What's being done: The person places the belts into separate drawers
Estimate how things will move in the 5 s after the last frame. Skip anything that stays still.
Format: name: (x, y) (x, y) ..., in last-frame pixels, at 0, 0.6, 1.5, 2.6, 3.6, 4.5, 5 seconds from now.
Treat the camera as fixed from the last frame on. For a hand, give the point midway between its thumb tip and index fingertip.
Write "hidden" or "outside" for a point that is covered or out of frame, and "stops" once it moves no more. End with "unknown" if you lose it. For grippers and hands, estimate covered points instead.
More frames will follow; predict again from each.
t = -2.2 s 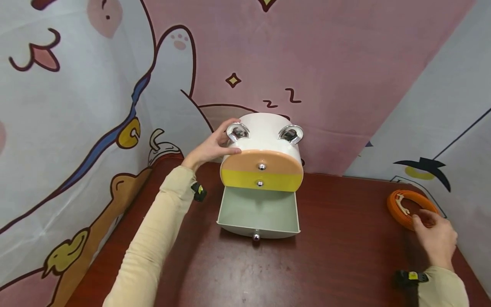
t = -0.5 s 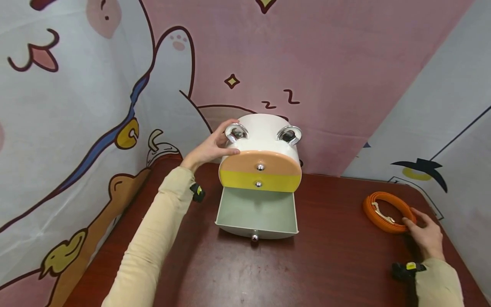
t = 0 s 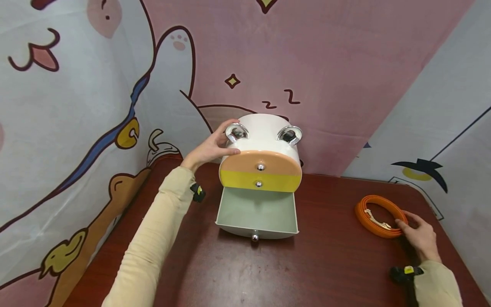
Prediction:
coiled orange belt: (381, 217) (363, 218) (339, 212) (318, 208) (292, 211) (267, 212) (259, 211)
right hand: (409, 216) (389, 215) (364, 207) (342, 201) (316, 203) (289, 201) (280, 201)

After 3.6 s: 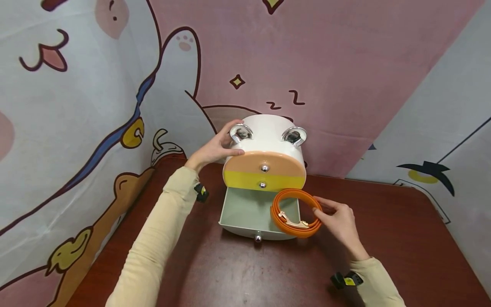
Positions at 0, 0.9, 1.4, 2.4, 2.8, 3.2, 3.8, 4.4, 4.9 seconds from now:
coiled orange belt: (296, 212) (271, 213) (263, 212) (259, 210) stops
right hand: (320, 204) (293, 202) (284, 202) (280, 199) (282, 202) (271, 212) (266, 224) (262, 241) (263, 243)

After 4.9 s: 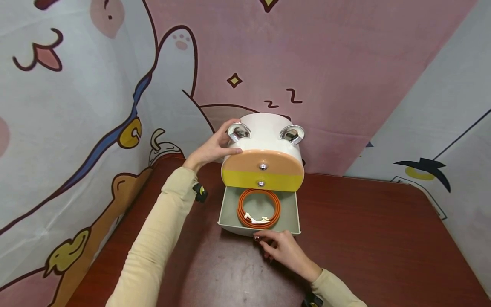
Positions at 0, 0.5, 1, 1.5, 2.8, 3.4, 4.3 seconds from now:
coiled orange belt: (259, 208) (259, 207) (259, 201) (258, 198) (259, 194) (259, 192) hidden
pale green drawer with silver knob: (259, 214) (259, 213) (259, 209) (259, 206) (260, 202) (260, 199) (259, 195)
right hand: (262, 241) (260, 237) (259, 231) (259, 226) (261, 214) (262, 207) (262, 200)

